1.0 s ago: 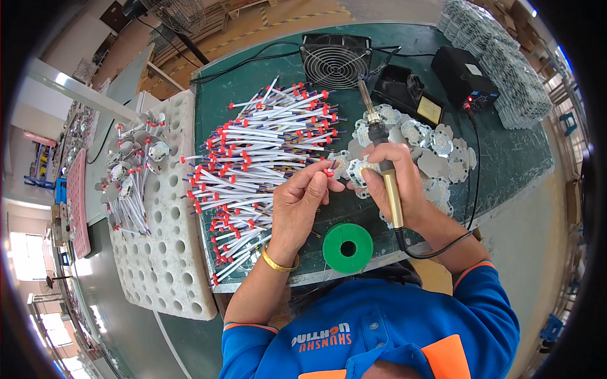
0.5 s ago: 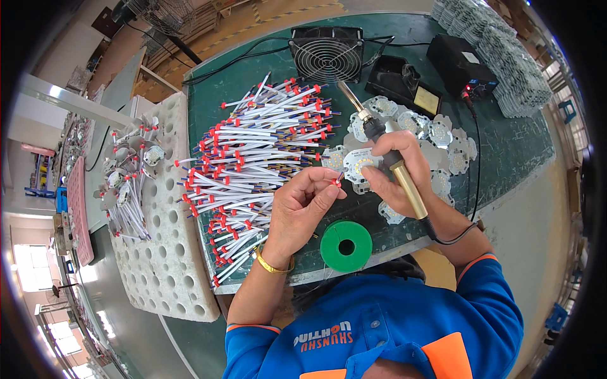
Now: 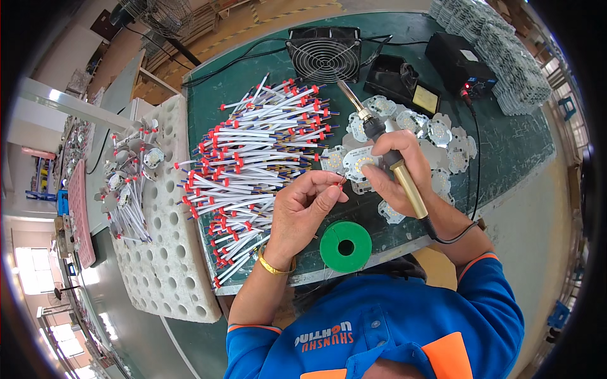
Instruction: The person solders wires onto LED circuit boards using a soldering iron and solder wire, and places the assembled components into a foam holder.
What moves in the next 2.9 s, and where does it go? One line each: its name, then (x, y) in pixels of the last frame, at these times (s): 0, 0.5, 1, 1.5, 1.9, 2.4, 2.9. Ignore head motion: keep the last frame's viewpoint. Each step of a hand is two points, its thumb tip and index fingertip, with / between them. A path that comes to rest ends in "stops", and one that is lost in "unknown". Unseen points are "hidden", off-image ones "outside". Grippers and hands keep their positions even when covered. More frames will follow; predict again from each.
soldering iron with brass-colored handle: (385, 148) (365, 182) (378, 159) (373, 165) (427, 176) (416, 267) (411, 268)
white LED circuit board: (359, 165) (347, 186) (356, 175) (353, 181) (324, 190) (333, 201) (336, 202)
white wire with red grommet: (337, 187) (328, 188) (321, 196) (321, 199) (297, 217) (307, 231) (309, 233)
left hand: (337, 187)/(341, 178) (335, 188)/(335, 183) (339, 191)/(338, 177) (340, 197)/(338, 189) (316, 209)/(316, 204) (326, 227)/(325, 212) (327, 229)/(325, 220)
right hand: (369, 168)/(379, 151) (364, 193)/(358, 188) (364, 179)/(366, 159) (362, 187)/(363, 167) (397, 204)/(406, 188) (412, 280)/(403, 276) (410, 269)/(395, 282)

